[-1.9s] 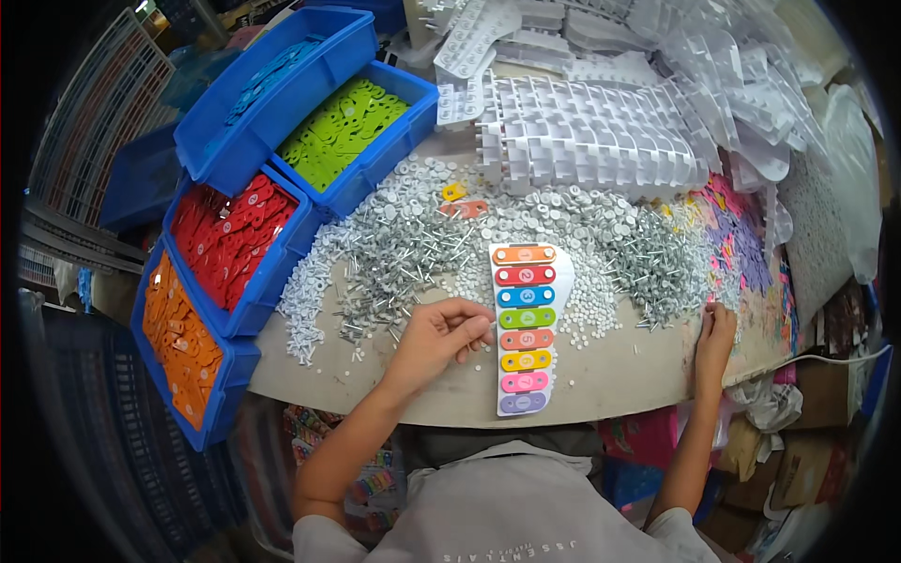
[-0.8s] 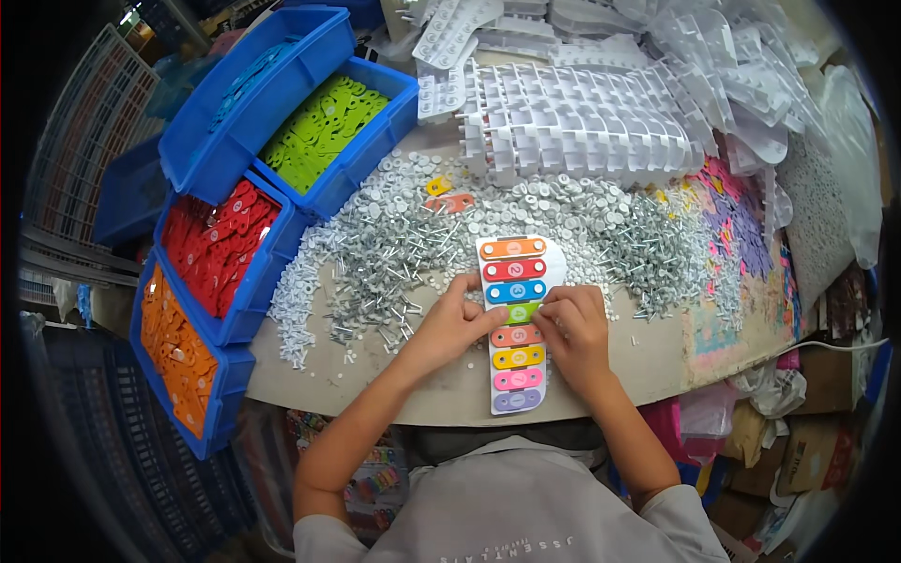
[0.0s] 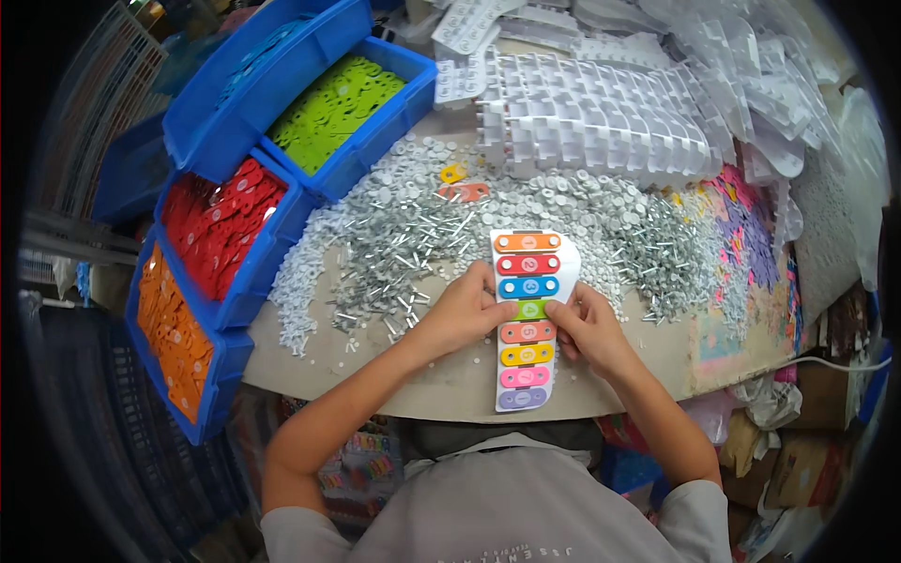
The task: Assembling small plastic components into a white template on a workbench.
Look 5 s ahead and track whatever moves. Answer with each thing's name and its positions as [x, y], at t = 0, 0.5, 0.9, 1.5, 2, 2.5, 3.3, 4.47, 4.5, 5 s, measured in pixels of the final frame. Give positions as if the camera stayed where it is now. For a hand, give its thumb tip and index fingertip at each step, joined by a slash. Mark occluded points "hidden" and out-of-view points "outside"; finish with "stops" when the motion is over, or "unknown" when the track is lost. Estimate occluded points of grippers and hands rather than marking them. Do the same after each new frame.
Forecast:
left hand: [515, 307]/[496, 291] [385, 284]/[381, 279] [318, 273]/[314, 268] [443, 228]/[436, 223] [442, 184]/[445, 176] [397, 248]/[394, 238] [484, 330]/[487, 326] [538, 323]/[528, 287] [538, 324]/[527, 286] [327, 260]/[325, 256]
right hand: [548, 304]/[551, 308] [722, 296]/[726, 288] [718, 307]/[723, 296] [720, 302]/[721, 303] [721, 304]/[722, 304] [685, 312]/[685, 305] [552, 329]/[565, 331] [556, 320]/[552, 338] [558, 321]/[553, 338] [716, 302]/[722, 293]

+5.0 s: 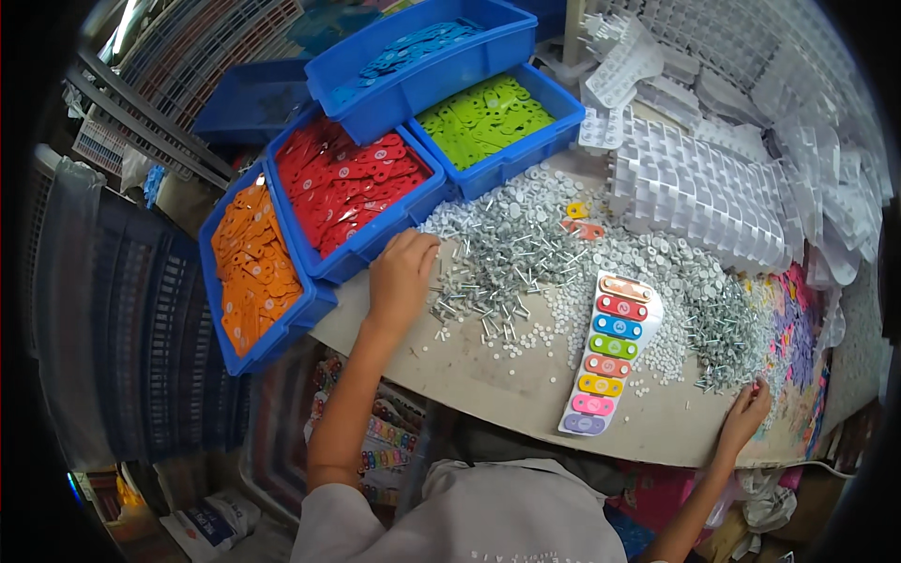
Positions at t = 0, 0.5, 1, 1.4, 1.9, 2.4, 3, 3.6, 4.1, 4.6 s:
left hand: [437, 250]/[435, 246] [428, 254]/[420, 252] [542, 362]/[542, 358] [575, 383]/[576, 381] [583, 382]/[573, 348] [590, 381]/[581, 342] [411, 275]/[408, 275] [411, 280]/[409, 274] [508, 373]/[519, 364] [509, 372]/[513, 362]
right hand: [753, 385]/[760, 379] [754, 385]/[757, 383] [656, 392]/[657, 391] [615, 394]/[613, 390] [608, 389]/[614, 385] [606, 387]/[612, 386] [754, 380]/[760, 372] [753, 378]/[753, 382] [743, 389]/[745, 381] [605, 411]/[615, 410]

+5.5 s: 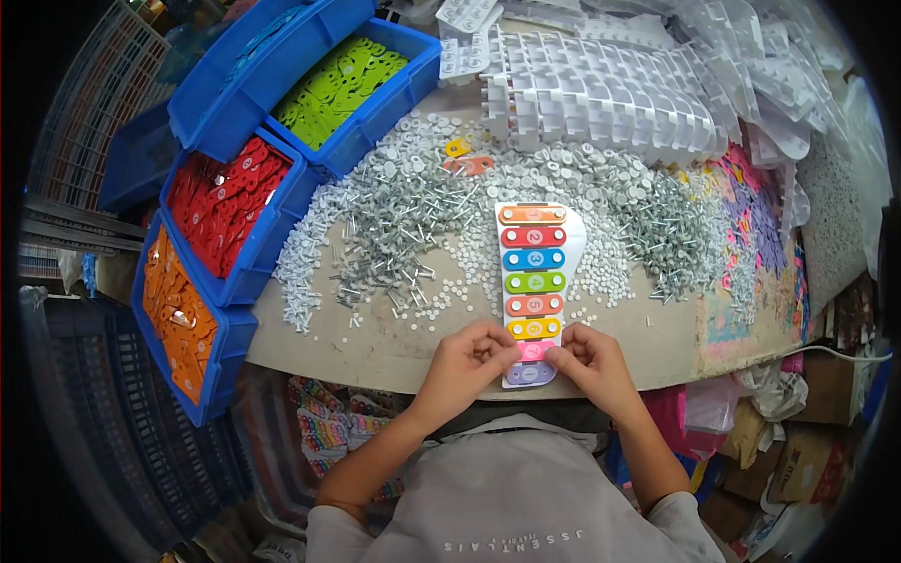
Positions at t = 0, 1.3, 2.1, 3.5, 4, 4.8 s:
toy xylophone with rainbow keys: [534, 294] [536, 295] [536, 295] [535, 292] [549, 287] [371, 457]
left hand: [517, 347]/[513, 336] [438, 278]/[431, 273] [496, 363]/[500, 358] [527, 371]/[506, 322] [541, 362]/[522, 339] [376, 450]/[383, 450]
right hand: [548, 353]/[552, 351] [730, 286]/[736, 278] [727, 279]/[731, 279] [551, 373]/[563, 354] [556, 362]/[555, 340] [434, 417]/[423, 409]

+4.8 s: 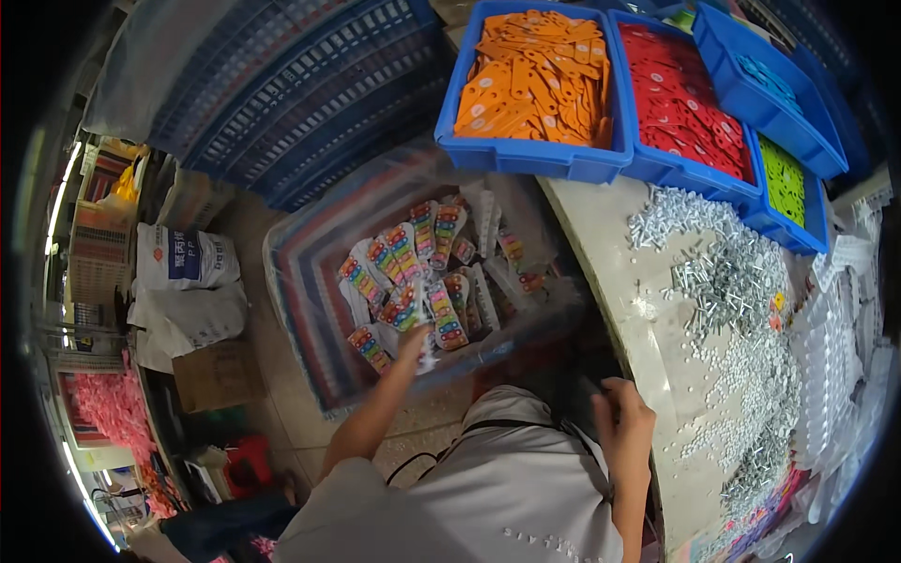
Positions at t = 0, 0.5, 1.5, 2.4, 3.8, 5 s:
white plastic xylophone base: [844, 247] [844, 247] [844, 247] hidden [732, 415] [732, 415]
left hand: [426, 325]/[427, 330] [398, 324]/[386, 323] [645, 384]/[658, 383] [660, 385]/[669, 386] [745, 337]/[750, 339] [755, 369]/[762, 362]
right hand: [599, 397]/[607, 385] [630, 400]/[631, 400] [831, 315]/[835, 310] [874, 342]/[874, 338] [748, 399]/[752, 394] [761, 403]/[763, 405]

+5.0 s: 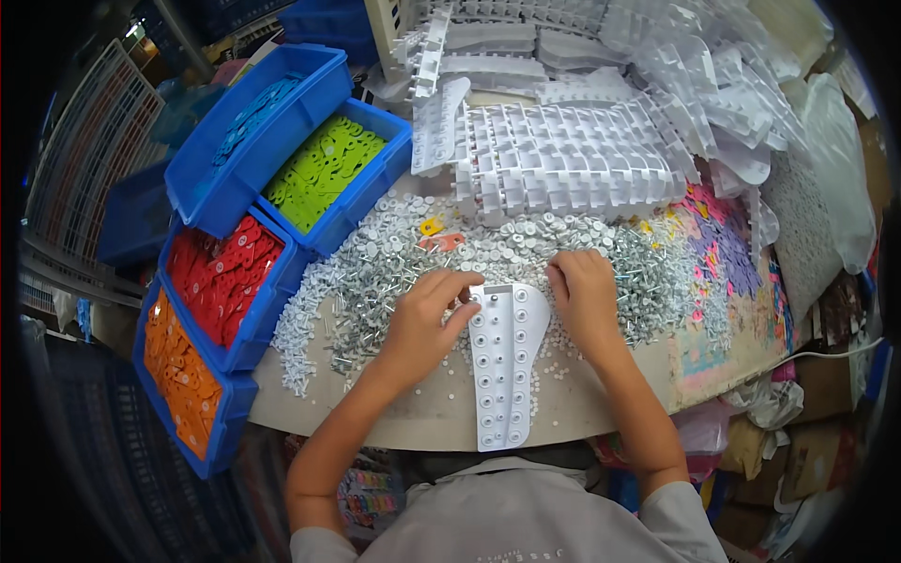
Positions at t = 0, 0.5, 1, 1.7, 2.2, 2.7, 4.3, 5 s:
left hand: [475, 307]/[471, 294] [481, 317]/[474, 307] [498, 313]/[493, 310] [445, 286]/[441, 282] [437, 292]/[433, 287] [467, 316]/[470, 301] [448, 302]/[446, 294] [445, 304]/[443, 300]
right hand: [548, 274]/[552, 272] [546, 282]/[553, 280] [552, 278]/[555, 275] [537, 325]/[543, 320] [501, 341]/[508, 337] [566, 273]/[559, 265] [557, 350]/[556, 344] [567, 331]/[565, 322]

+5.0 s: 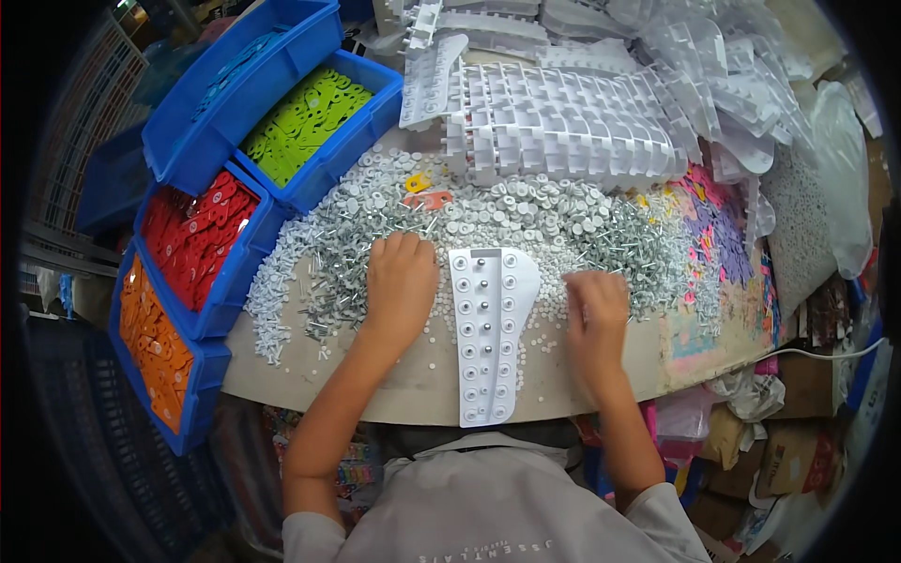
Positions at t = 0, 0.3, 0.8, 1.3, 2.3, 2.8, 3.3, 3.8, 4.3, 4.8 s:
left hand: [430, 266]/[429, 261] [435, 273]/[435, 263] [466, 328]/[464, 315] [493, 373]/[494, 365] [443, 353]/[441, 345] [477, 401]/[476, 391] [487, 420]/[487, 412] [451, 375]/[435, 335] [465, 354]/[456, 323] [513, 243]/[513, 237]
right hand: [559, 302]/[558, 291] [593, 268]/[590, 261] [593, 276]/[590, 271] [589, 272]/[590, 269] [513, 383]/[510, 377] [510, 393]/[498, 385] [515, 387]/[504, 377] [538, 363]/[539, 351] [567, 291]/[570, 287] [561, 245]/[563, 236]

